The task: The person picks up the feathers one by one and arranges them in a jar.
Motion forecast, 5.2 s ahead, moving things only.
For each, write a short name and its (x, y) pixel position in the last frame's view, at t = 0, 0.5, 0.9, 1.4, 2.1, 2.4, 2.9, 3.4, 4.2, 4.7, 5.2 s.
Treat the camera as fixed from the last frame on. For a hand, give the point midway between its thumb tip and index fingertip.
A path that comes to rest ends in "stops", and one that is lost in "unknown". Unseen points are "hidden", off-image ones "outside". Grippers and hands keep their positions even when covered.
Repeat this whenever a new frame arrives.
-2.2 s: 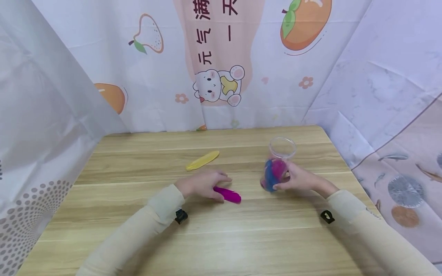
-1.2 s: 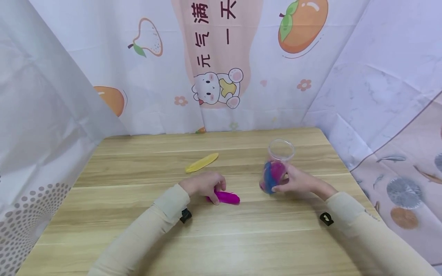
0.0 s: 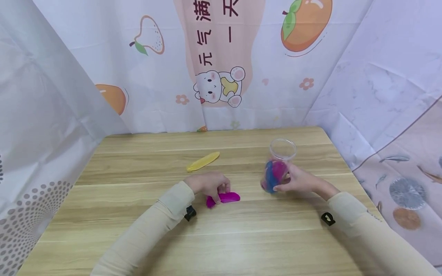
magenta feather: (224, 199) (224, 199) (224, 197) (227, 187) (229, 181) (230, 181) (237, 177) (245, 171) (256, 162) (260, 160) (274, 157)
left hand: (221, 202) (222, 202) (224, 202) (229, 189) (231, 182) (232, 182) (240, 177) (249, 171) (257, 160) (263, 157) (278, 153)

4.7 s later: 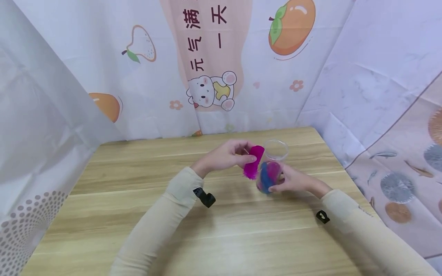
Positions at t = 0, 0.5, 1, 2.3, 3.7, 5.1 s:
magenta feather: (253, 161) (267, 158) (270, 155) (279, 131) (277, 139) (271, 174)
left hand: (256, 158) (270, 154) (274, 148) (281, 124) (280, 133) (280, 133)

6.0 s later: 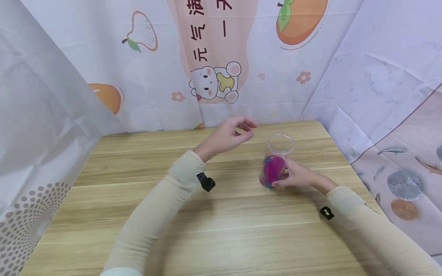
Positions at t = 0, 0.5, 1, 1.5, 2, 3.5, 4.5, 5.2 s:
yellow feather: (197, 161) (197, 161) (197, 161) (203, 156) (203, 158) (203, 157) (205, 158) (206, 159)
left hand: (254, 131) (239, 141) (215, 151) (202, 156) (202, 157) (197, 165) stops

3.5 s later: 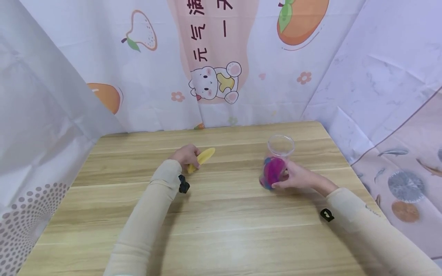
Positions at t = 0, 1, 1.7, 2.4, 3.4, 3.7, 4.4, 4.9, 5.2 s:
yellow feather: (202, 159) (202, 160) (203, 160) (204, 159) (207, 152) (209, 151) (219, 148) (223, 144) (224, 143)
left hand: (197, 165) (197, 164) (198, 164) (200, 164) (202, 155) (205, 153) (216, 149) (221, 145) (222, 144)

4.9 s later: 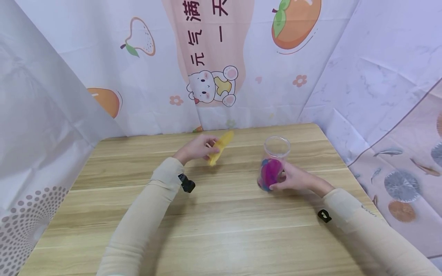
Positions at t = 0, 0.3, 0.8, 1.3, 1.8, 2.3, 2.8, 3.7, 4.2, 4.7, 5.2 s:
yellow feather: (220, 146) (221, 145) (221, 144) (224, 143) (233, 143) (241, 143) (244, 141) (257, 139) (263, 132) (272, 123) (280, 123)
left hand: (219, 148) (220, 146) (220, 145) (224, 144) (232, 145) (241, 146) (246, 144) (259, 140) (267, 132) (275, 122) (283, 122)

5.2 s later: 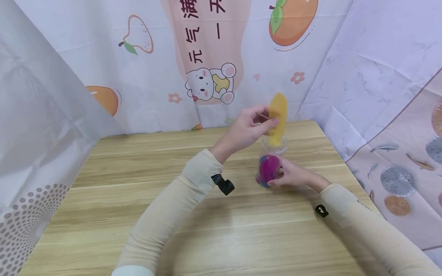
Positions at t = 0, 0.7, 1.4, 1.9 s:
yellow feather: (278, 120) (279, 125) (281, 128) (273, 168)

